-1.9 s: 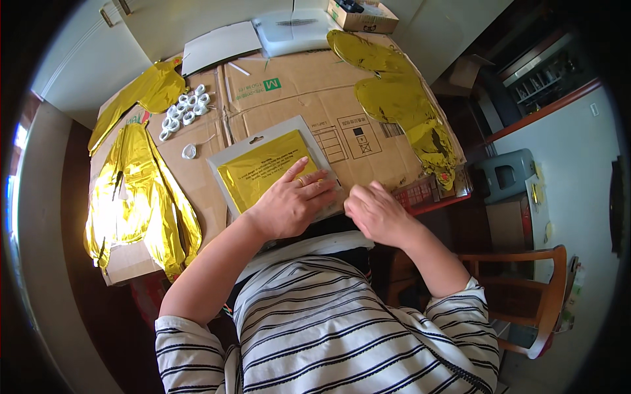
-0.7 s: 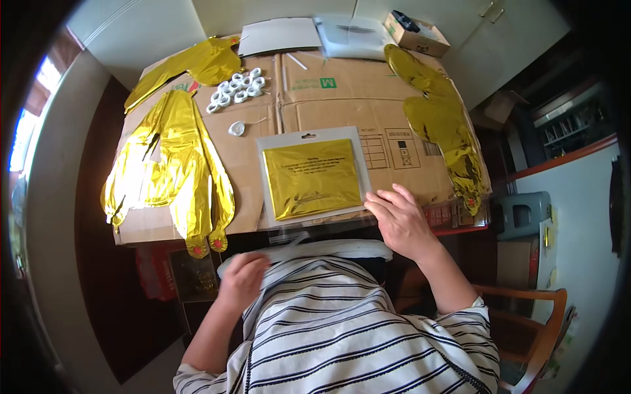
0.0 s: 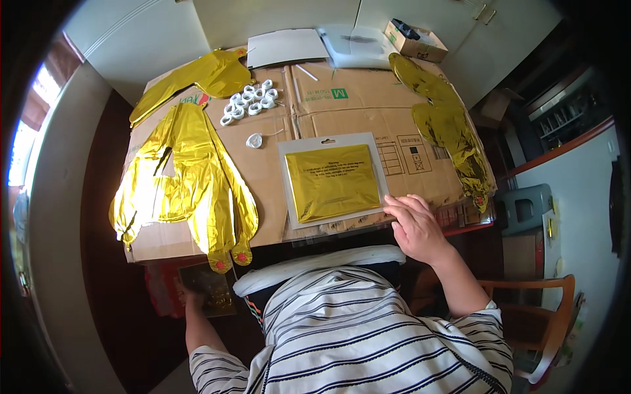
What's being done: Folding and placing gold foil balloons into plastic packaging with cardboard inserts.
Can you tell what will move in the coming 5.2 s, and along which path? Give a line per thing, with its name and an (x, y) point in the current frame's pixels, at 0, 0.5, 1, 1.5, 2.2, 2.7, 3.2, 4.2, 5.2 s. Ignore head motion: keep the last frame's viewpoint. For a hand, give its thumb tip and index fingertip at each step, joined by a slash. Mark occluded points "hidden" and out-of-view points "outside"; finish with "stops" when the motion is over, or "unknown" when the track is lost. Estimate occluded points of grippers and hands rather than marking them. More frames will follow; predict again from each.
clear plastic package with folded gold balloon and card insert: (332, 182) (334, 181) (333, 181) (340, 192) (337, 191) (338, 187) (350, 213) (368, 137) (357, 149)
left hand: (195, 281)/(181, 272) (186, 294)/(174, 297) (279, 277)/(271, 255) (306, 245)/(303, 240) (295, 235)/(291, 228) (335, 230)/(350, 203) (330, 253)/(349, 233) (312, 155)/(320, 140) (303, 137)/(310, 137)
right hand: (397, 224)/(390, 209) (394, 235)/(394, 210) (379, 230)/(376, 206) (386, 228)/(389, 219) (386, 215)/(407, 219) (391, 214)/(408, 225) (389, 251)/(383, 255) (440, 131)/(427, 119) (428, 113)/(414, 113)

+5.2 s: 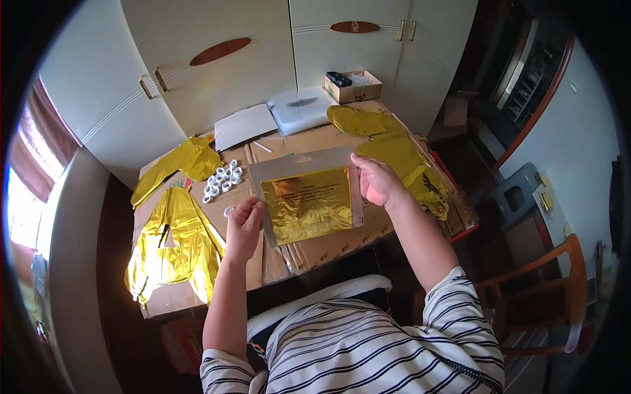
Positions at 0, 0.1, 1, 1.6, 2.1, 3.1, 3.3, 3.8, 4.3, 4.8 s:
clear plastic package with folded gold balloon and card insert: (308, 201) (309, 203) (316, 226) (360, 293) (471, 212) (457, 199) (465, 206) hidden hidden hidden
left hand: (261, 202)/(267, 201) (265, 204)/(271, 202) (269, 205)/(278, 210) (331, 268)/(325, 278) (283, 278)/(285, 273) (299, 272)/(295, 270) (295, 275)/(293, 272) (246, 284)/(246, 280) (229, 311)/(219, 296) (225, 313)/(225, 300)
right hand: (353, 153)/(342, 157) (353, 154)/(343, 157) (352, 181)/(346, 184) (392, 279)/(396, 273) (485, 219)/(484, 217) (461, 219)/(461, 210) (455, 225)/(459, 224) (385, 303)/(382, 302) (232, 271)/(226, 268) (240, 274)/(231, 271)

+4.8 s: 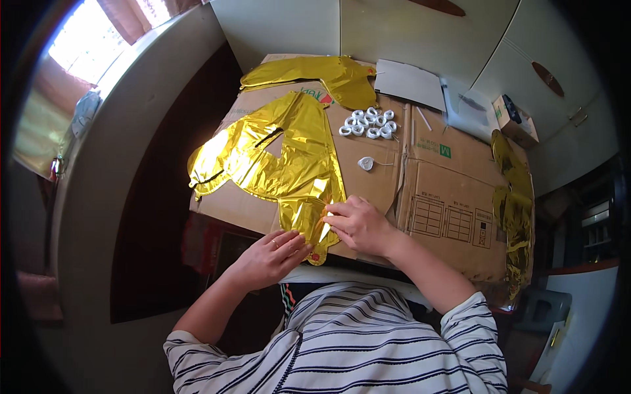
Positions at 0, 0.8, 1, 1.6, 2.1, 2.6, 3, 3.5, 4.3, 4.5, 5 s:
gold foil letter A balloon: (286, 153) (285, 151) (285, 150) (286, 151) (279, 143) (249, 109) (113, 109) (320, 203) (443, 196) (445, 200) (452, 201)
small white ribbon roll: (366, 164) (366, 164) (366, 164) (366, 164) (366, 164) (366, 164) (366, 164) (366, 164) (361, 139) stops
left hand: (295, 259)/(305, 248) (283, 202)/(286, 203) (300, 250)/(294, 211) (277, 210)/(272, 191) (253, 168)/(249, 175) (183, 98)/(182, 117) (52, 160)/(60, 170) (386, 289)/(396, 280) (354, 152)/(358, 144) (395, 194)/(395, 170) (394, 208)/(383, 210)
right hand: (335, 229)/(327, 220) (324, 231)/(323, 226) (323, 216)/(324, 212) (311, 232)/(309, 213) (314, 223)/(316, 213) (294, 197)/(297, 169) (293, 202)/(296, 172) (365, 173)/(343, 189) (472, 209)/(473, 209) (475, 206)/(475, 207) (479, 203)/(479, 205)

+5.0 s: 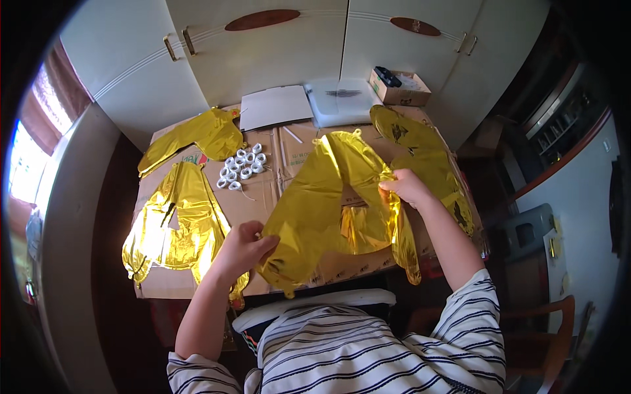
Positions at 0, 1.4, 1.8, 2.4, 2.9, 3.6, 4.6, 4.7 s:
gold foil letter A balloon: (343, 200) (329, 199) stops
gold foil letter K balloon: (429, 165) (429, 165) (429, 165) (423, 172) (427, 168) (383, 48) (423, 153) (429, 107)
left hand: (278, 236)/(273, 242) (300, 241)/(293, 220) (396, 246)/(396, 242) (452, 237)/(452, 232) (460, 195)/(455, 202) outside (512, 86)/(473, 26) (446, 110)/(401, 12)
right hand: (380, 185)/(383, 186) (379, 208)/(378, 187) (476, 221)/(478, 226) (472, 229)/(473, 229) (466, 237)/(470, 231) (410, 176)/(416, 164) (448, 77)/(426, 61) (463, 59)/(439, 53)

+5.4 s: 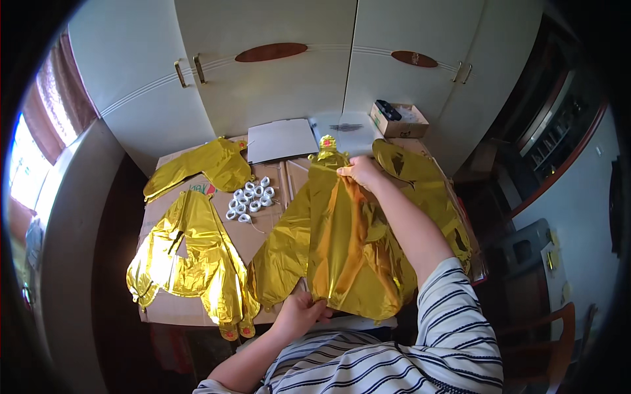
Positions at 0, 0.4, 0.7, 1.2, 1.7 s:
gold foil letter K balloon: (350, 246) (346, 246) (343, 244) (374, 243) (374, 243)
left hand: (326, 300)/(329, 303) (319, 305)/(308, 307) (321, 286)/(319, 276) (320, 277)/(317, 262) (364, 275)/(368, 262)
right hand: (338, 173)/(341, 172) (327, 183)/(334, 180) (328, 180)/(338, 170) (478, 264)/(487, 263) (455, 258)/(451, 266)

